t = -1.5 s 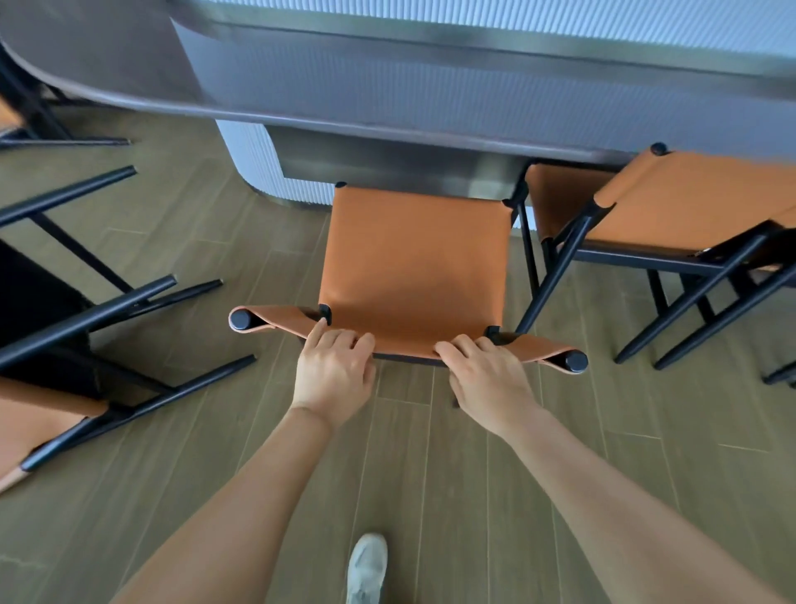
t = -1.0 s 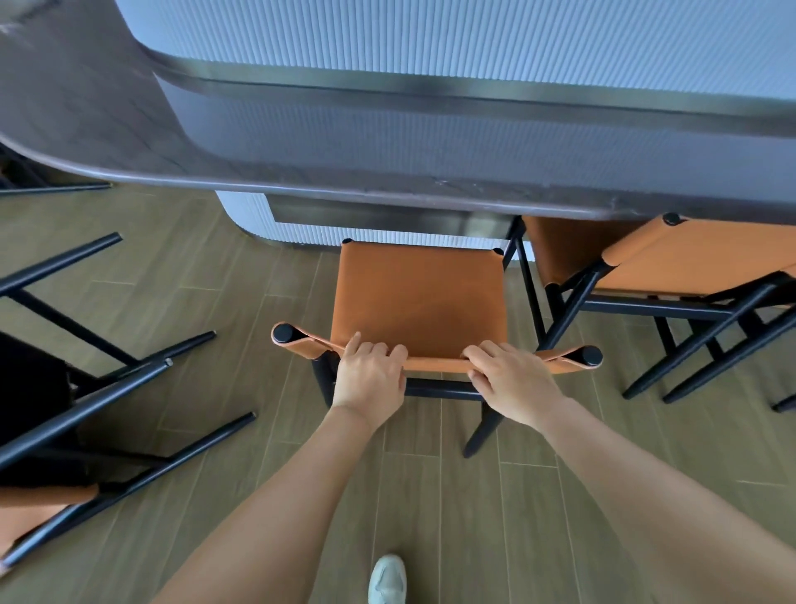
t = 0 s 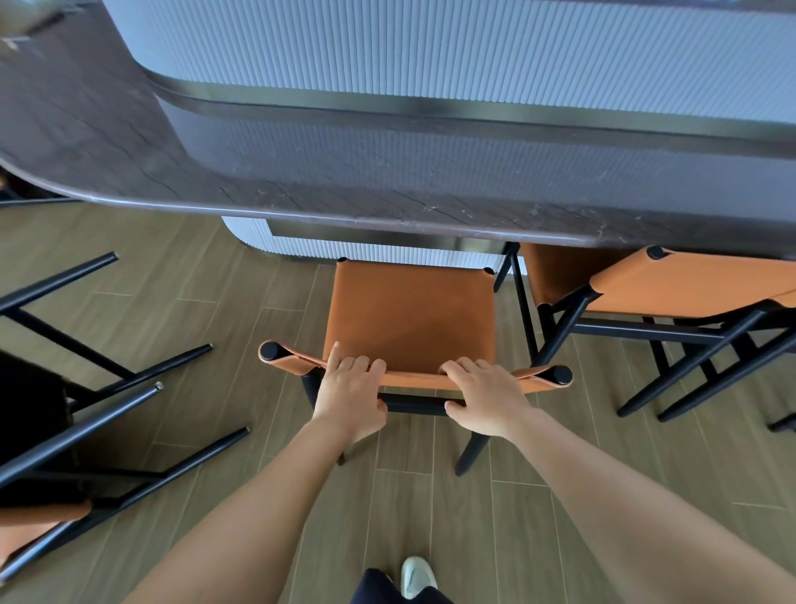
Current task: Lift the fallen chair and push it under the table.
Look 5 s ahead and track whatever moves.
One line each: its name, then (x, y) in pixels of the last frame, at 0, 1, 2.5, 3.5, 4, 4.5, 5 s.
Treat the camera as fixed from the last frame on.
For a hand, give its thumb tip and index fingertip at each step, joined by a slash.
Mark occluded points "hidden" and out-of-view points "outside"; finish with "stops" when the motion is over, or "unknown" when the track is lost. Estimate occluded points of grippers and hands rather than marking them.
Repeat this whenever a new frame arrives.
orange leather chair with black frame: (413, 339) (421, 324) (418, 225) (426, 213) (447, 205) (443, 224) (444, 223)
left hand: (377, 397)/(380, 369) (354, 342)/(355, 351) (379, 242)/(378, 243) (393, 236)/(392, 227) (411, 225)/(409, 215) (414, 243)/(413, 231) (412, 241)/(412, 232)
right hand: (444, 395)/(437, 365) (474, 367)/(472, 360) (483, 248)/(487, 244) (492, 243)/(496, 233) (503, 230)/(507, 219) (504, 256)/(511, 247) (502, 254)/(508, 246)

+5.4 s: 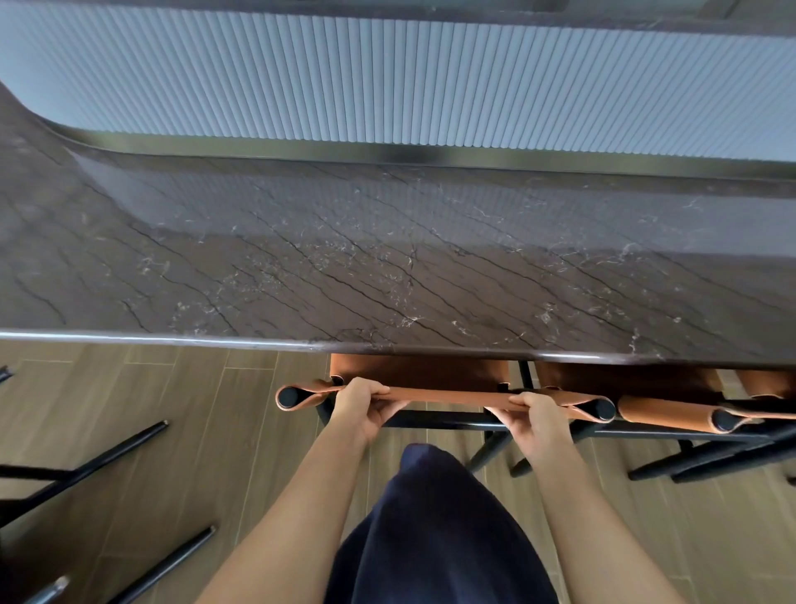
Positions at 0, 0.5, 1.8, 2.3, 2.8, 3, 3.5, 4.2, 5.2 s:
orange leather chair with black frame: (433, 386) (428, 374) (355, 334) stops
left hand: (388, 398)/(385, 383) (383, 379)/(380, 379) outside unknown
right hand: (505, 403)/(514, 390) (516, 389)/(511, 389) outside outside outside outside unknown

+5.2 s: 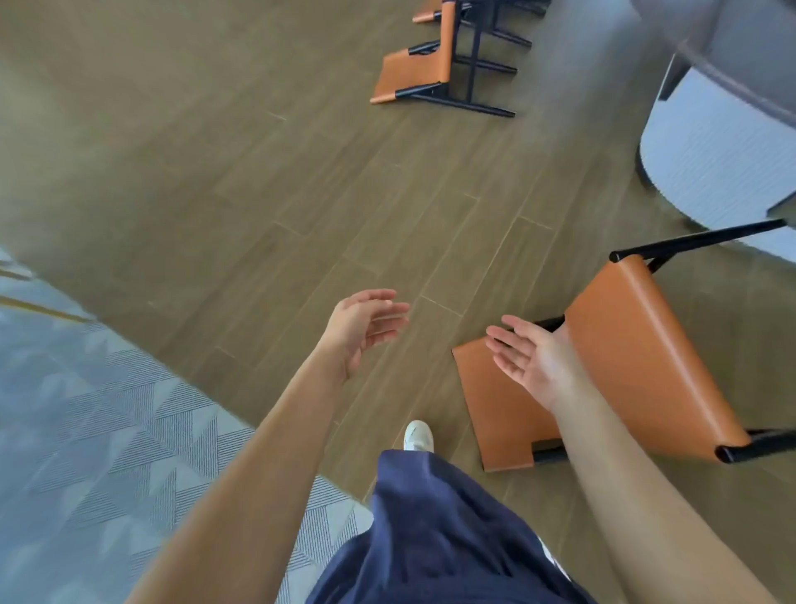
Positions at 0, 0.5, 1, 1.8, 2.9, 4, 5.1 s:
left hand: (387, 305)/(396, 295) (439, 227)/(449, 221) (480, 228)/(493, 229) (484, 333)/(492, 339) (479, 377)/(483, 382) (460, 375)/(462, 376) (476, 369)/(476, 364)
right hand: (516, 328)/(503, 319) (539, 261)/(529, 253) (557, 278)/(556, 271) (518, 395)/(521, 385) (492, 408)/(492, 401) (477, 422)/(478, 422) (492, 419)/(492, 420)

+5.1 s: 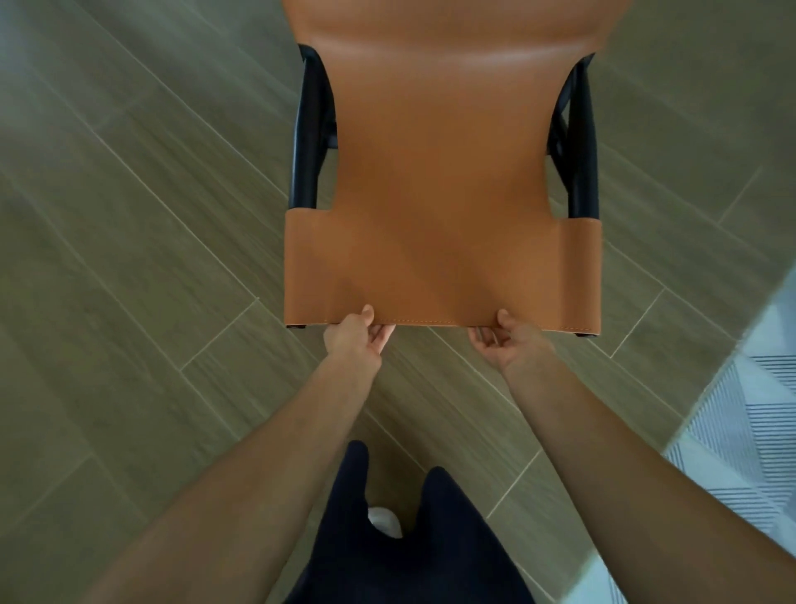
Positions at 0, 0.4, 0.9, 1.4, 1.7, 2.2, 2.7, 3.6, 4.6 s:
orange leather chair with black frame: (445, 81) (458, 3) outside outside outside outside outside outside outside
left hand: (378, 310)/(364, 306) (356, 258)/(325, 260) outside unknown
right hand: (488, 311)/(491, 312) (572, 266)/(580, 263) outside unknown

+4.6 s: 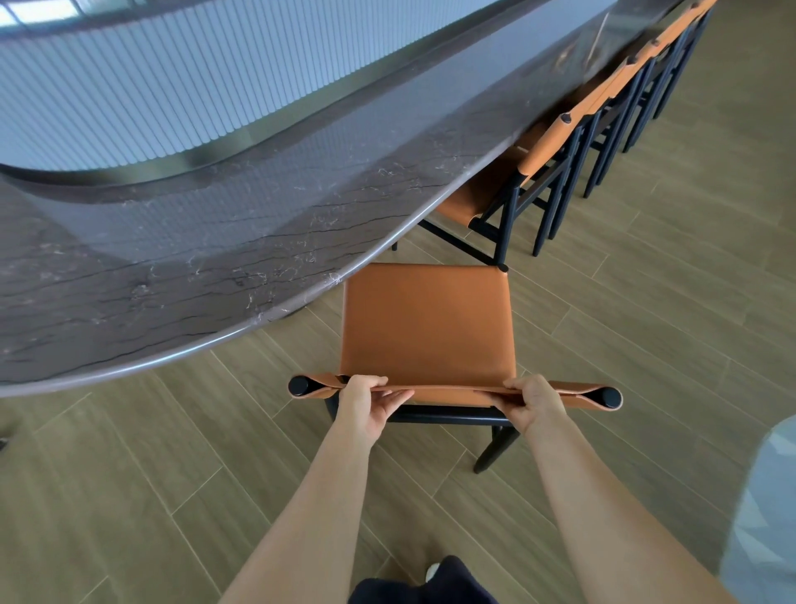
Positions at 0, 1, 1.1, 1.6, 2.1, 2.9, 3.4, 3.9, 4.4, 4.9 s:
orange leather chair with black frame: (429, 351) (460, 318) (463, 305) (454, 267) (453, 252) (423, 242) (414, 233) (433, 217) (435, 219) (436, 223)
left hand: (390, 385)/(387, 372) (399, 354)/(395, 339) (399, 334)/(393, 320) (407, 256)/(400, 249) (404, 233)/(399, 226) (373, 245)/(365, 240) (396, 234)/(385, 232) (402, 229)/(393, 227) (399, 221)/(394, 222) (411, 239)/(407, 230)
right hand: (500, 391)/(509, 377) (517, 342)/(520, 330) (516, 322)/(523, 310) (519, 247)/(528, 237) (515, 231)/(521, 222) (473, 213)/(474, 204) (466, 193)/(468, 180) (465, 182)/(469, 174) (469, 186)/(460, 177) (477, 194)/(474, 184)

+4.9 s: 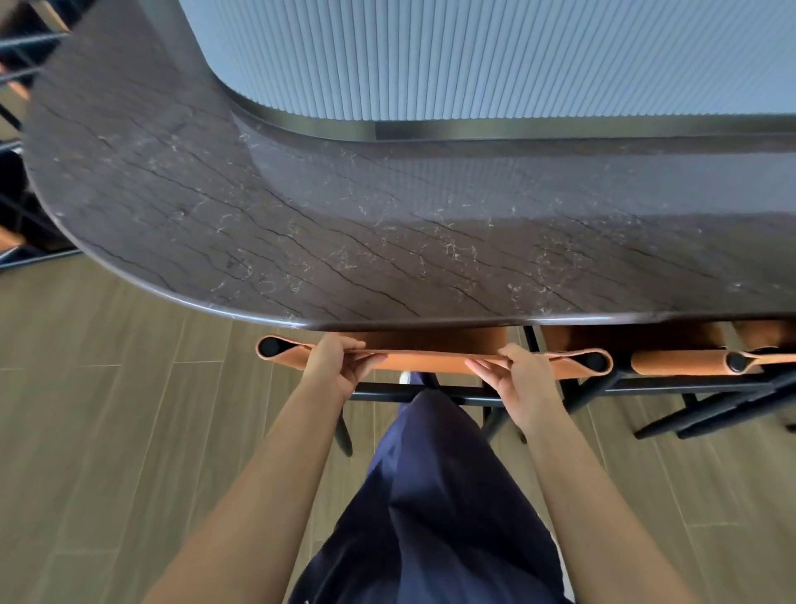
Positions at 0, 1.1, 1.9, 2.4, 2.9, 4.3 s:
orange leather chair with black frame: (425, 352) (434, 360) (450, 376) (450, 376) (450, 376) hidden
left hand: (362, 353)/(363, 342) (395, 370)/(391, 361) (380, 376)/(379, 375) (347, 463)/(357, 440) outside outside
right hand: (490, 363)/(489, 352) (515, 366)/(517, 356) (526, 373)/(515, 371) (482, 408)/(465, 401) (241, 553)/(238, 530) outside

